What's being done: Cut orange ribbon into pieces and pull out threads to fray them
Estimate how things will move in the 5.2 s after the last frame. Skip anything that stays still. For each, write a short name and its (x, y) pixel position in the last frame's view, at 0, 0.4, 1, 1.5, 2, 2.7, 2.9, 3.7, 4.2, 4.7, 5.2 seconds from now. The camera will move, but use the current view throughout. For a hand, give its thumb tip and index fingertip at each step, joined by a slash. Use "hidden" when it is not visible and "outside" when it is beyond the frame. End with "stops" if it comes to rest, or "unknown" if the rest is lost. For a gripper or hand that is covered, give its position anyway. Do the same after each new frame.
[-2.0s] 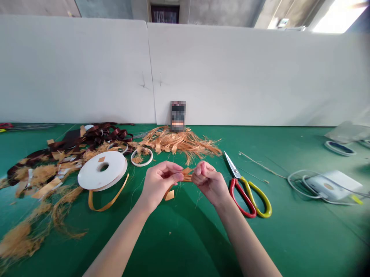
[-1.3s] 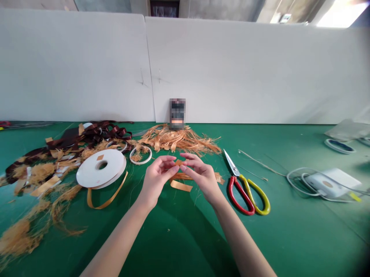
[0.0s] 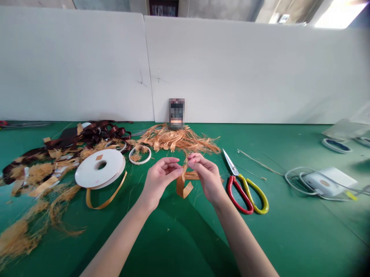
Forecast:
short orange ribbon piece: (180, 183) (178, 183) (177, 181) (170, 177) (170, 178) (170, 181) (170, 182) (165, 185) (165, 182) stops
left hand: (182, 169)/(178, 160) (181, 168)/(176, 160) (180, 166)/(175, 160) (178, 165)/(173, 158) (178, 165)/(173, 158) (179, 167)/(177, 166) (177, 166)/(173, 171) (176, 163)/(174, 163) (173, 163)/(168, 163) stops
right hand: (191, 162)/(192, 165) (185, 166)/(180, 152) (183, 157)/(183, 143) (180, 156)/(184, 145) (177, 162)/(179, 161) (180, 168)/(182, 169) (178, 169)/(179, 169) (179, 167)/(180, 166) (186, 160)/(185, 162) (189, 157)/(187, 158) (184, 162)/(188, 155)

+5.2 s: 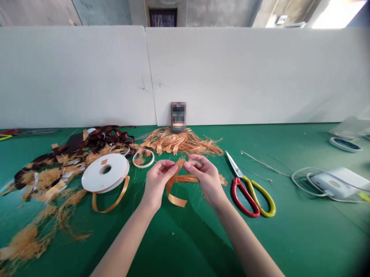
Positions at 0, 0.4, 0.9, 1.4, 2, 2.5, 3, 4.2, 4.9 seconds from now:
short orange ribbon piece: (169, 185) (168, 183) (167, 183) (167, 185) (173, 184) (176, 183) (177, 182) (177, 179) (170, 180)
scissors with red and yellow handles: (245, 185) (245, 185) (245, 185) (245, 185) (243, 183) (247, 177) (218, 182) (205, 183) (245, 181)
left hand: (177, 166)/(173, 165) (175, 164)/(170, 163) (176, 166)/(172, 165) (177, 168)/(172, 167) (172, 165)/(167, 163) (175, 166)/(169, 165) (174, 166)/(167, 164) (175, 167)/(169, 165) (170, 160)/(170, 162)
right hand: (187, 164)/(190, 158) (194, 161)/(197, 155) (185, 166)/(184, 170) (202, 158)/(201, 164) (246, 186)/(249, 185) (243, 182)/(247, 189) (214, 194)/(220, 180) (205, 188)/(209, 194) (242, 182)/(251, 192)

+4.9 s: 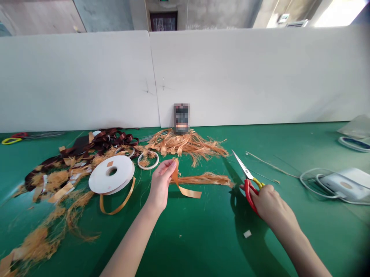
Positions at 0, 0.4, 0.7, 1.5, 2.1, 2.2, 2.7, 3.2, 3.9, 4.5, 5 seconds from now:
short orange ribbon piece: (177, 182) (178, 182) (182, 183) (184, 179) (184, 180) (183, 180) (181, 179) (181, 180) (178, 183) stops
scissors with red and yellow handles: (251, 182) (247, 187) (245, 178) stops
left hand: (176, 162)/(176, 164) (180, 165)/(179, 165) (185, 168)/(182, 164) (185, 168)/(181, 165) (185, 169)/(180, 166) (182, 168)/(177, 167) (181, 165)/(179, 164) (183, 166)/(179, 162) (186, 169)/(180, 164) stops
right hand: (248, 183)/(258, 194) (235, 174)/(240, 169) (186, 171)/(183, 157) (185, 158)/(187, 147) (188, 163)/(188, 148) (187, 159)/(190, 146) (185, 166)/(185, 153) (185, 163)/(187, 153) (190, 154)/(193, 149) (189, 164)/(190, 150) (187, 163)/(190, 152)

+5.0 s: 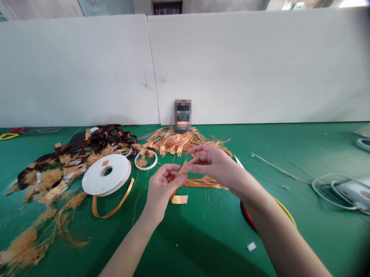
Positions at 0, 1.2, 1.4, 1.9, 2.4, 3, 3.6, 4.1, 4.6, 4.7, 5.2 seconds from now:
short orange ribbon piece: (173, 191) (180, 190) stops
right hand: (185, 167)/(190, 154) (186, 161)/(190, 154) (188, 158)/(192, 152) (193, 149)/(200, 147) (185, 169)/(186, 171) (189, 158)/(192, 164) (184, 167)/(184, 169) (186, 163)/(189, 168) (192, 151)/(195, 157) (194, 147)/(195, 154) (184, 165)/(188, 173)

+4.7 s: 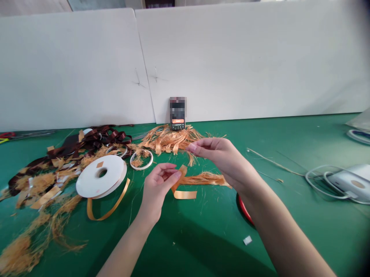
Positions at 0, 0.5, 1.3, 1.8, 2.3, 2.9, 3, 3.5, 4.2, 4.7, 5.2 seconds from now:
short orange ribbon piece: (174, 187) (175, 187) (175, 187) (175, 186) (175, 185) (183, 185) (181, 184) (185, 178) (190, 178) (187, 183) (193, 185)
left hand: (180, 172)/(174, 167) (181, 172)/(175, 168) (180, 172)/(174, 167) (180, 172)/(174, 168) (178, 169)/(175, 166) (183, 163)/(183, 165) (189, 167)/(186, 163) (196, 165)/(188, 161) (200, 165)/(196, 164) (192, 160)/(188, 169) (196, 164)/(189, 163)
right hand: (186, 144)/(189, 151) (177, 163)/(181, 171) (185, 148)/(189, 156) (182, 159)/(186, 150) (182, 175)/(182, 159) (193, 168)/(194, 150) (193, 167)/(195, 149) (205, 150)/(205, 134) (200, 163)/(199, 146) (194, 168)/(195, 150) (198, 167)/(199, 148)

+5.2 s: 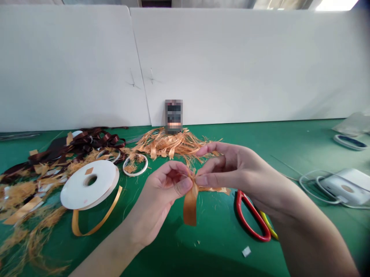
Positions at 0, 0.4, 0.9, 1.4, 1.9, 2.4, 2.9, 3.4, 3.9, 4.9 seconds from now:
short orange ribbon piece: (190, 200) (191, 190) (194, 197) (187, 203) (191, 188) (190, 207) (188, 196) (180, 191) (183, 185) (185, 182)
left hand: (193, 176)/(187, 174) (193, 173)/(184, 167) (192, 177)/(184, 172) (184, 166)/(188, 175) (191, 171)/(186, 171) stops
right hand: (196, 180)/(197, 157) (200, 176)/(198, 155) (193, 179)/(187, 154) (192, 176)/(194, 154) (197, 167)/(207, 160) (191, 168)/(190, 168) (196, 162)/(200, 166) (204, 155)/(207, 159) (203, 153)/(202, 151) (203, 152)/(205, 158)

